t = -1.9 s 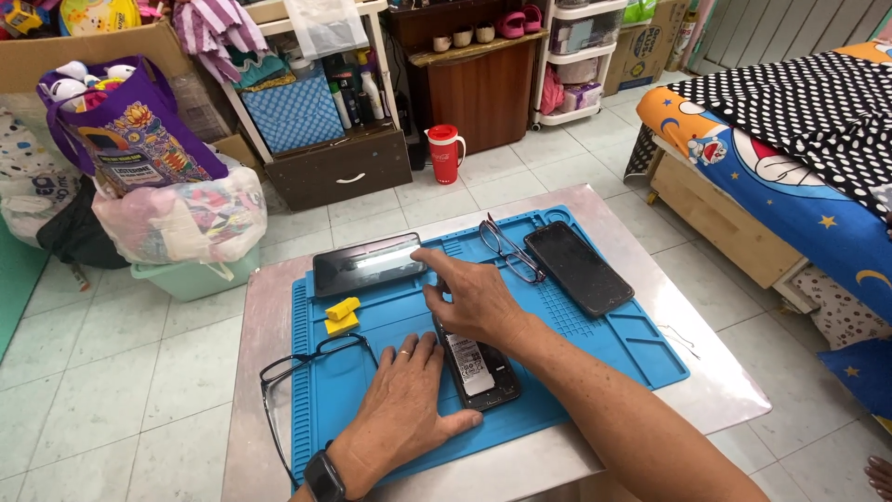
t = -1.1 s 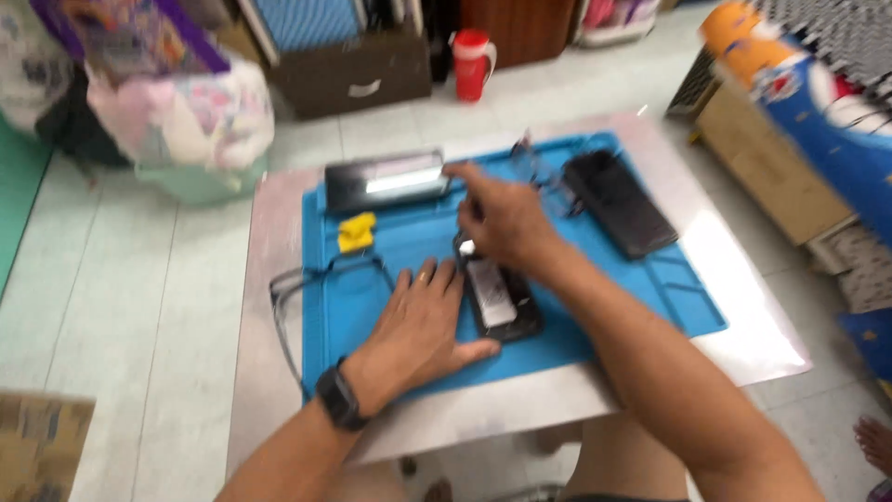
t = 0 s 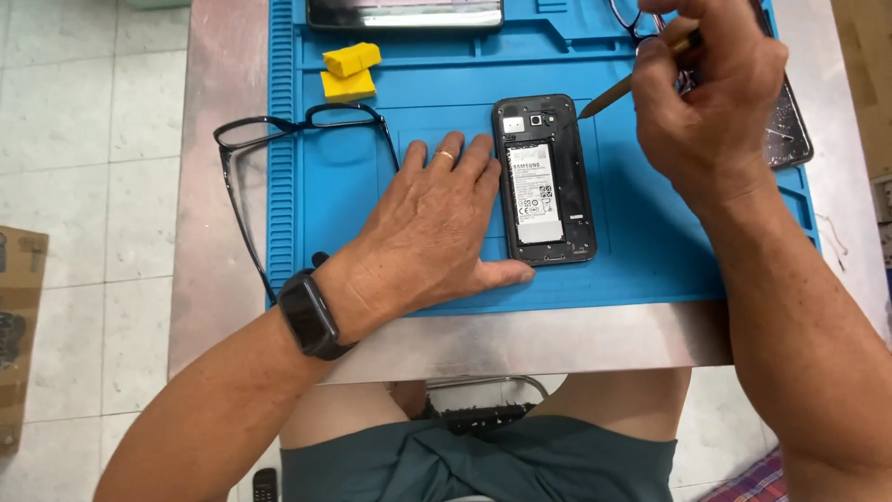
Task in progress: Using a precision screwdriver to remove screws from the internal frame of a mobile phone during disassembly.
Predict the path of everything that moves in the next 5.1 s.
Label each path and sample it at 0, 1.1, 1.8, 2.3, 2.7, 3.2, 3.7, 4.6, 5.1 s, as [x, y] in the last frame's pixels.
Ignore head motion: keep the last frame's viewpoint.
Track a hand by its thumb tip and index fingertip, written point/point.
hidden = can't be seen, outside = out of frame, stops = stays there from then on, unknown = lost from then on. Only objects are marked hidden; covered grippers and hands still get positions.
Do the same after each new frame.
precision screwdriver: [641, 75] [618, 86] [579, 59] [558, 82] [588, 76] [597, 72] [586, 62] [573, 56] [591, 66]
right hand: [674, 24]/[665, 32] [631, 53]/[620, 25] [575, 43]/outside [532, 55]/[497, 30] [595, 47]/[552, 13] [574, 34]/[569, 12] [562, 42]/outside [592, 69]/[549, 0] [551, 38]/[562, 9]

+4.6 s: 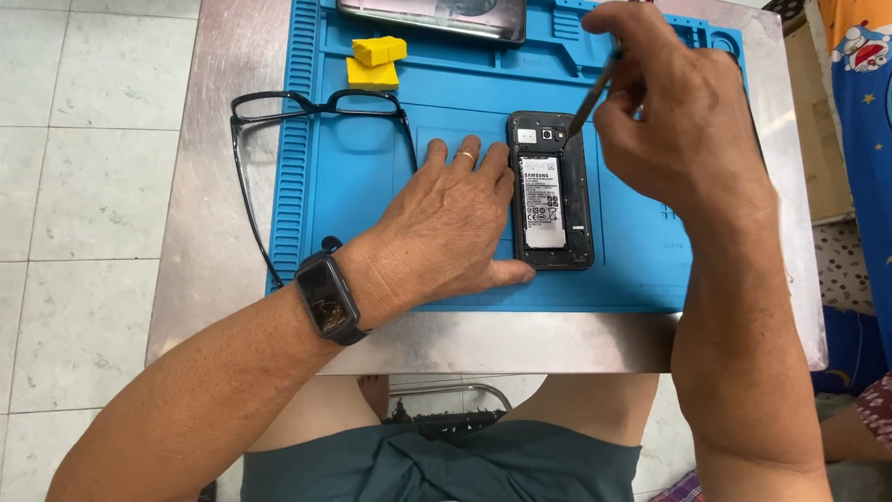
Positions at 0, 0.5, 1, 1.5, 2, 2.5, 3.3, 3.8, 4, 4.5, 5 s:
precision screwdriver: [604, 78] [614, 90] [613, 87] [618, 95] stops
right hand: [619, 92]/[590, 25] [581, 60]/[595, 35] [598, 87]/[589, 35] [596, 78]/[594, 49] [600, 72]/[608, 47] [609, 57]/[608, 35] [591, 59]/[612, 68] [616, 76]/[602, 42] [601, 91]/[590, 33] [615, 80]/[600, 38] [595, 66]/[602, 39]

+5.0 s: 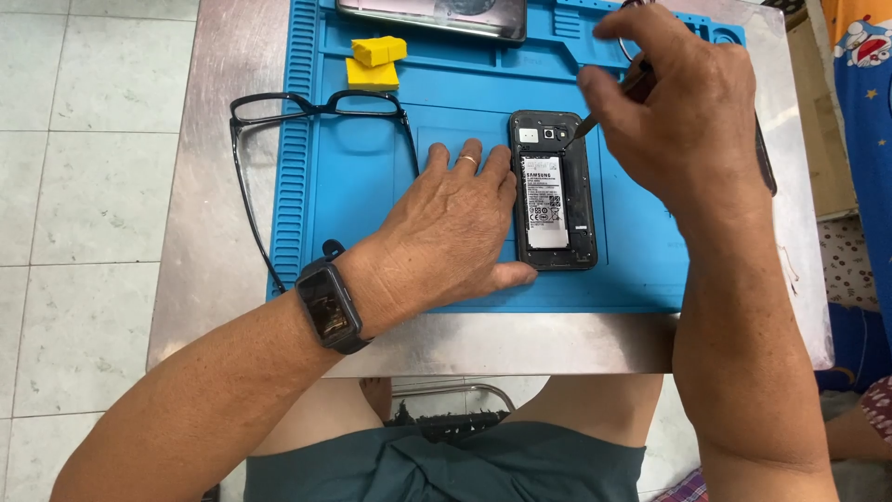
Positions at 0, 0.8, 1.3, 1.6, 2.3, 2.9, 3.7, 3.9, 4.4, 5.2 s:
right hand: [595, 66]/[603, 38] [607, 68]/[596, 58] [607, 78]/[598, 37] [618, 92]/[594, 39] [601, 67]/[611, 19] [621, 74]/[605, 43] [623, 82]/[599, 35] [617, 103]/[587, 54] [607, 64]/[621, 40] [627, 69]/[609, 59]

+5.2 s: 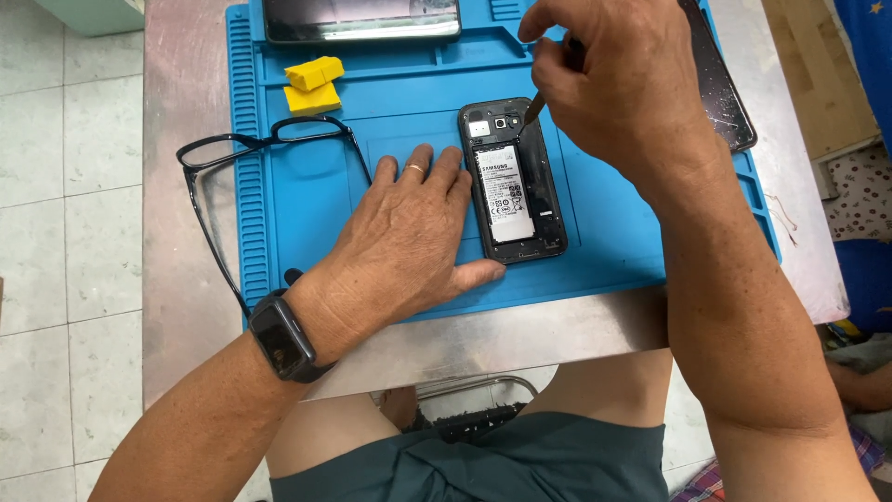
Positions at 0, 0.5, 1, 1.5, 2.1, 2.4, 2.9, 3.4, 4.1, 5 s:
precision screwdriver: [557, 70] [554, 71] [558, 68] [560, 70] [557, 68] [556, 68] [557, 69] [579, 43] [577, 45] [564, 50]
right hand: [554, 45]/[532, 38] [550, 52]/[525, 30] [549, 51]/[525, 28] [551, 51]/[522, 20] [525, 60]/[523, 17] [544, 58]/[520, 21] [537, 49]/[518, 37] [573, 5]/outside [566, 8]/[553, 5] [561, 31]/[534, 16]

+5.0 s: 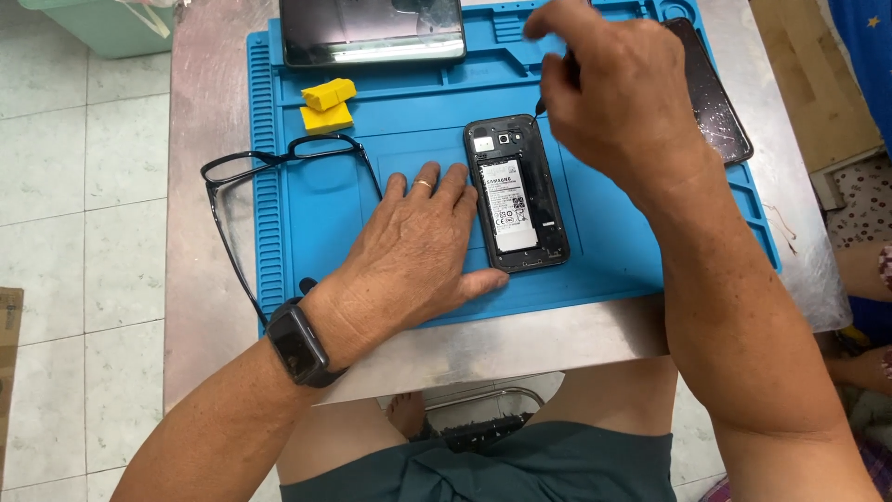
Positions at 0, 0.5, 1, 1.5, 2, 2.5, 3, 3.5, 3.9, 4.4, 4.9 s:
precision screwdriver: [563, 70] [575, 63] [572, 61] stops
right hand: [559, 52]/[534, 39] [549, 28]/[556, 26] [570, 45]/[563, 31] [551, 35]/[567, 31] [564, 67]/[544, 48] [556, 59]/[561, 40] [557, 47]/[563, 18] [562, 60]/[572, 42] [565, 55]/[562, 37] [562, 50]/[574, 51] [573, 54]/[584, 58]

